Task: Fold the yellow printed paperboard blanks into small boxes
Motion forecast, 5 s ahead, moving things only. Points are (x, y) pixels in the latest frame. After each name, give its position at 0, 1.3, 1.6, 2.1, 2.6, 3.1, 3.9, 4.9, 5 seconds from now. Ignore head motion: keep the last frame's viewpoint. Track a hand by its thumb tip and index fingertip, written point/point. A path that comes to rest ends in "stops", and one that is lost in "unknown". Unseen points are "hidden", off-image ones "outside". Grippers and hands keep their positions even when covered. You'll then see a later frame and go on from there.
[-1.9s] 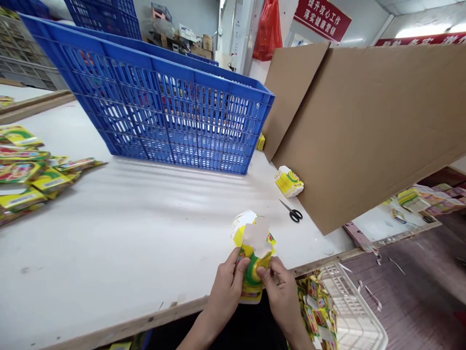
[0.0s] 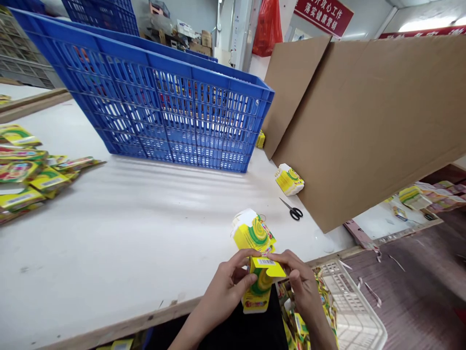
yellow printed paperboard box blank: (260, 281) (303, 286) hidden hidden hidden hidden hidden hidden hidden
yellow printed paperboard box blank: (253, 233) (253, 233) (253, 233) (259, 240) (252, 258) (250, 270) (259, 252) (255, 264) (256, 262)
left hand: (259, 276)/(262, 254) (259, 265)/(265, 252) (255, 264)/(258, 246) (253, 254)/(253, 241) (237, 271)/(260, 250) (249, 259)/(259, 256) (259, 265)/(261, 244) (255, 262)/(256, 255) (254, 261)/(252, 251)
right hand: (284, 272)/(268, 260) (301, 264)/(297, 263) (282, 251)/(283, 242) (274, 245)/(273, 243) (262, 261)/(262, 264) (264, 274)/(264, 244) (257, 267)/(249, 258) (257, 266)/(254, 270) (258, 264)/(257, 272)

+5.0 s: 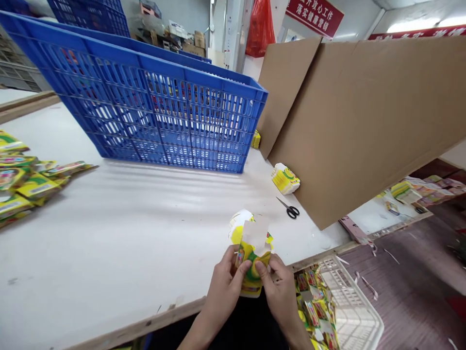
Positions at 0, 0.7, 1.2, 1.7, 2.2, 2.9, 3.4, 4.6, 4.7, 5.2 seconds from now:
yellow printed paperboard box blank: (253, 261) (259, 282) (263, 281) (263, 277) (268, 286) hidden hidden hidden hidden hidden
yellow printed paperboard box blank: (251, 231) (251, 231) (251, 231) (251, 231) (251, 231) (254, 236) (254, 251) (250, 263) (251, 264) (261, 272)
left hand: (252, 261)/(250, 251) (256, 283)/(256, 258) (260, 281)/(253, 246) (262, 280)/(263, 255) (269, 279)/(265, 250) (254, 265)/(261, 252) (254, 261)/(258, 242) (251, 256)/(255, 249) (252, 256)/(254, 251) (255, 271)/(253, 242)
right hand: (257, 263)/(256, 272) (270, 270)/(267, 255) (277, 262)/(275, 242) (269, 272)/(267, 255) (276, 261)/(269, 252) (265, 237)/(267, 234) (265, 255)/(263, 251) (258, 262)/(259, 254) (258, 260)/(258, 273) (271, 266)/(270, 248)

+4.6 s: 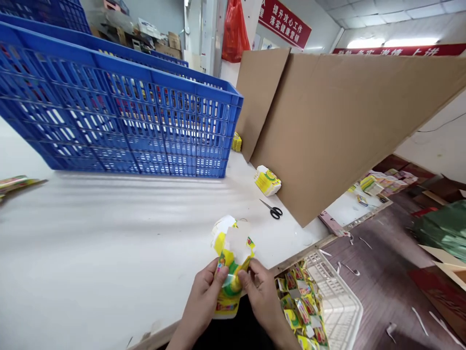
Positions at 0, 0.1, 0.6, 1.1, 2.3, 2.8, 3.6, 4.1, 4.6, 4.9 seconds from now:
yellow printed paperboard box blank: (232, 273) (234, 275) (246, 286) (248, 305) (247, 287) (306, 272) hidden hidden hidden hidden
yellow printed paperboard box blank: hidden hidden (231, 239) (231, 239) (231, 239) (231, 239) (248, 257) (245, 267) (244, 261) (254, 281)
left hand: (233, 267)/(238, 257) (234, 266)/(237, 259) (237, 281)/(235, 250) (243, 294)/(234, 258) (245, 288)/(246, 260) (243, 271)/(247, 248) (238, 262)/(241, 248) (241, 272)/(241, 249) (238, 268)/(230, 250) (243, 276)/(235, 247)
right hand: (241, 271)/(242, 263) (242, 269)/(243, 282) (253, 274)/(253, 254) (257, 268)/(254, 256) (254, 269)/(247, 259) (294, 262)/(294, 255) (258, 264)/(259, 256) (246, 283)/(247, 272) (247, 277)/(248, 284) (260, 277)/(261, 251)

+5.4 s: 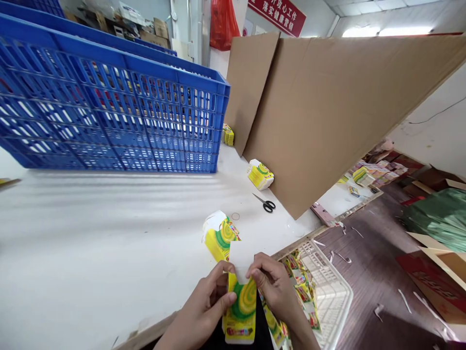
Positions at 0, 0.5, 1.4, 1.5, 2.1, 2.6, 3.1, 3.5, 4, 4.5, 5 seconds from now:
yellow printed paperboard box blank: (241, 301) (242, 282) (257, 290) (259, 289) hidden hidden hidden hidden hidden hidden hidden
yellow printed paperboard box blank: (221, 236) (221, 236) (221, 236) (221, 236) (224, 240) (218, 253) (220, 262) (214, 290) (220, 293) (231, 286) (235, 285)
left hand: (237, 290)/(240, 269) (236, 279)/(240, 257) (256, 281)/(258, 256) (257, 279)/(259, 254) (233, 269)/(240, 247) (222, 260)/(226, 244) (229, 269)/(238, 246) (224, 272)/(241, 255) (234, 279)/(244, 262) (238, 283)/(246, 266) (240, 267)/(239, 257)
right hand: (251, 270)/(248, 278) (254, 271)/(247, 256) (262, 267)/(258, 260) (269, 266)/(266, 261) (240, 246)/(242, 240) (243, 260)/(246, 252) (234, 273)/(236, 264) (242, 273)/(238, 249) (243, 279)/(239, 272) (245, 286)/(241, 273) (245, 273)/(243, 278)

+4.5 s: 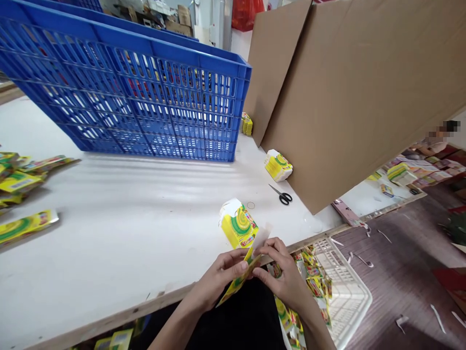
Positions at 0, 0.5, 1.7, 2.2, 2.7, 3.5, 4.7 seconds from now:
yellow printed paperboard box blank: (244, 267) (248, 267) (254, 268) (253, 273) (308, 250) hidden hidden
yellow printed paperboard box blank: (238, 224) (238, 224) (238, 224) (238, 224) (238, 224) (237, 227) (234, 247)
left hand: (250, 265)/(258, 251) (252, 252)/(252, 242) (253, 266)/(253, 245) (253, 264)/(254, 240) (252, 254)/(255, 237) (246, 255)/(248, 234) (237, 243)/(244, 234)
right hand: (256, 269)/(253, 257) (257, 257)/(255, 262) (269, 259)/(260, 249) (258, 260)/(258, 245) (294, 246)/(292, 241) (254, 235)/(255, 227) (246, 258)/(244, 257)

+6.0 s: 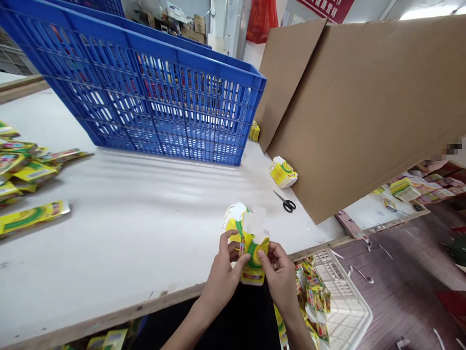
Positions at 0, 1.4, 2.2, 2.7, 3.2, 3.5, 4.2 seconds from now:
yellow printed paperboard box blank: (253, 252) (256, 272) (264, 281) hidden hidden hidden hidden
yellow printed paperboard box blank: (236, 222) (236, 222) (236, 222) (236, 222) (238, 230) (238, 228) (241, 248)
left hand: (250, 253)/(244, 236) (254, 271)/(260, 249) (264, 273)/(267, 251) (247, 257)/(254, 243) (247, 259)/(256, 244) (248, 258)/(256, 245) (244, 261)/(258, 244)
right hand: (261, 253)/(261, 247) (276, 263)/(264, 256) (271, 258)/(263, 248) (260, 241)/(265, 230) (257, 237)/(259, 231) (257, 236)/(260, 232) (260, 253)/(262, 247)

